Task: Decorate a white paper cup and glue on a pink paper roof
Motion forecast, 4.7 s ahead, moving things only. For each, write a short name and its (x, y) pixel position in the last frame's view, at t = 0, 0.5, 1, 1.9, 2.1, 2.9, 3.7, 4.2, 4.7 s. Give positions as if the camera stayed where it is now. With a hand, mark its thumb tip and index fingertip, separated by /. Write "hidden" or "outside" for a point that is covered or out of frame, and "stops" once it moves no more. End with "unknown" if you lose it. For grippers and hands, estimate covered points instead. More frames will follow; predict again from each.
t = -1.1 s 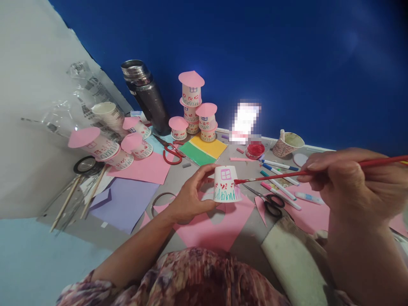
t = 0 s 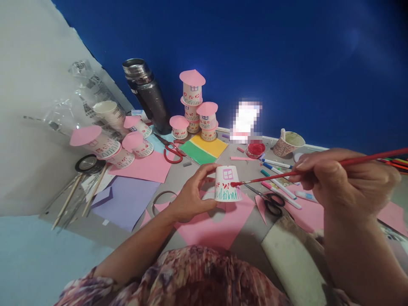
decorated white paper cup without a roof: (227, 184) (227, 183) (226, 183) (228, 185) (228, 185) (227, 183) (222, 172) (219, 178) (211, 172)
long red paintbrush: (319, 168) (318, 171) (318, 170) (320, 168) (320, 167) (330, 166) outside outside (390, 98)
left hand: (223, 204)/(221, 166) (223, 203)/(221, 166) (223, 202)/(222, 167) (223, 204)/(222, 168) (223, 204)/(222, 167) (223, 202)/(221, 166) (218, 188)/(208, 158) (216, 184)/(215, 165) (212, 179)/(210, 158)
right hand: (315, 158)/(300, 170) (325, 157)/(309, 169) (325, 156)/(310, 168) (322, 153)/(305, 169) (318, 154)/(302, 169) (356, 147)/(329, 159) outside/(380, 152) (374, 134)/(356, 145) (341, 105)/(328, 120)

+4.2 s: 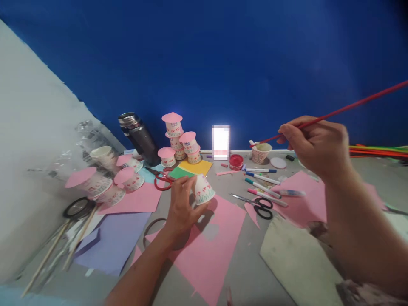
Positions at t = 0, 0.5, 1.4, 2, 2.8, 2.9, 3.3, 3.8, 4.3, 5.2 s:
decorated white paper cup without a roof: (203, 190) (197, 187) (201, 187) (221, 188) (220, 207) (221, 210) (222, 203) (186, 176) (179, 176) (194, 170)
long red paintbrush: (328, 116) (290, 107) (239, 131) stops
left hand: (204, 198)/(197, 178) (199, 195)/(192, 174) (203, 198)/(189, 173) (215, 216)/(198, 175) (221, 226)/(215, 193) (225, 228)/(217, 194) (220, 221)/(213, 187) (191, 189)/(168, 167) (178, 185)/(170, 167) (189, 178)/(189, 162)
right hand: (283, 127)/(281, 137) (270, 116)/(268, 127) (231, 151)/(231, 139) (224, 208)/(217, 174) (230, 231)/(220, 186) (230, 228)/(218, 190) (229, 225)/(222, 185) (234, 195)/(230, 196) (231, 202)/(228, 206) (230, 202)/(230, 206)

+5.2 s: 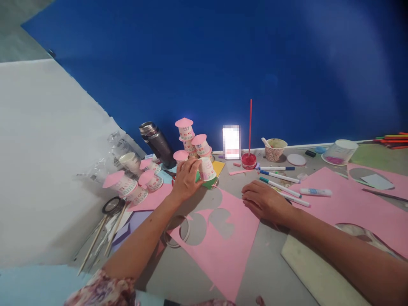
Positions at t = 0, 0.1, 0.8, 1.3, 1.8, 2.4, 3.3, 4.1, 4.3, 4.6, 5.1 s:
thin tape roll ring: (177, 231) (177, 231) (177, 231) (177, 231) (177, 231) (179, 231) (189, 203) (247, 219) stops
left hand: (203, 177)/(202, 162) (209, 180)/(207, 163) (201, 179)/(205, 163) (234, 261)/(233, 223) (221, 262)/(221, 226) (175, 236)/(172, 216) (197, 215)/(189, 186) (253, 232)/(254, 196) (238, 223)/(238, 199) (232, 224)/(236, 222) (235, 224)/(241, 225)
right hand: (244, 201)/(244, 205) (244, 202)/(244, 206) (244, 205)/(244, 210) (258, 179)/(258, 183) (293, 184)/(299, 189) (308, 184)/(314, 186) (306, 185)/(308, 186) stops

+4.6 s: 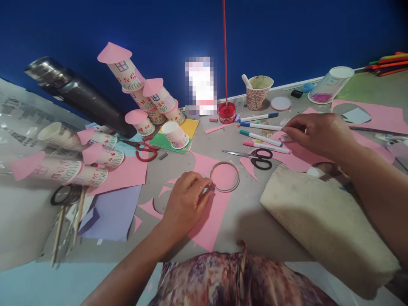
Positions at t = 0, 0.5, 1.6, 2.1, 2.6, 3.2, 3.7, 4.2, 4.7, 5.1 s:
thin tape roll ring: (224, 177) (224, 177) (224, 177) (224, 177) (224, 177) (224, 177) (218, 180) (220, 169) (218, 180) (218, 174)
pink paper sheet with several round cutouts: (205, 210) (205, 210) (205, 210) (205, 210) (205, 210) (194, 216) (194, 216) (196, 213) (193, 210) (188, 211)
left hand: (208, 188)/(212, 185) (212, 187)/(218, 186) (203, 184)/(210, 174) (187, 179)/(195, 175) (222, 223)/(194, 176) (210, 226)/(184, 184) (211, 227)/(184, 183) (196, 219)/(179, 184) (194, 211)/(184, 185) (183, 210)/(179, 207)

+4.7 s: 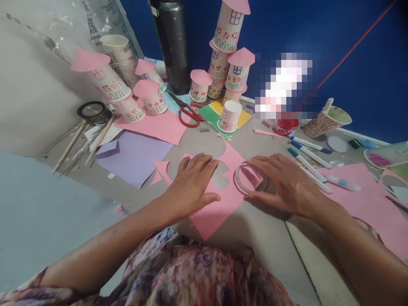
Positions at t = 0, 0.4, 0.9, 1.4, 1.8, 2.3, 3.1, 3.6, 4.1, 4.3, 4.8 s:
thin tape roll ring: (249, 178) (251, 173) (264, 164) (269, 161) (245, 187) (242, 191) (246, 190) (252, 191) (246, 190) stops
pink paper sheet with several round cutouts: (214, 194) (209, 192) (207, 193) (222, 189) (212, 203) (211, 198) stops
left hand: (217, 195)/(219, 166) (208, 189)/(207, 183) (199, 197)/(194, 202) (225, 187)/(221, 192) (210, 200)/(206, 206) (206, 200)/(204, 206) (207, 199)/(204, 201) (246, 212)/(263, 174) (243, 203)/(258, 177) (244, 204)/(259, 177) (241, 202)/(255, 175)
right hand: (246, 193)/(246, 165) (248, 187)/(245, 161) (263, 175)/(265, 147) (269, 174)/(272, 140) (246, 202)/(241, 170) (239, 206)/(234, 178) (272, 163)/(269, 153) (283, 152)/(280, 152) (290, 152)/(280, 150) (286, 154)/(282, 154) (283, 155)/(283, 158)

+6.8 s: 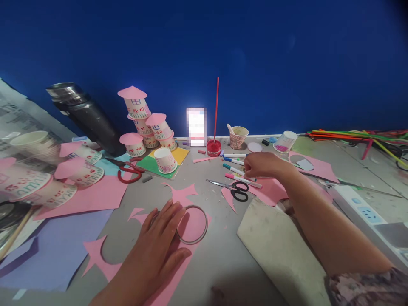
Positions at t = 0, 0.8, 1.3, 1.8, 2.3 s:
left hand: (184, 243)/(187, 211) (173, 234)/(181, 222) (144, 224)/(150, 221) (127, 213)/(131, 210) (127, 211)/(132, 211)
right hand: (250, 177)/(250, 175) (247, 176)/(249, 176) (245, 184)/(250, 183) (244, 179)/(250, 181) (247, 186)/(252, 185)

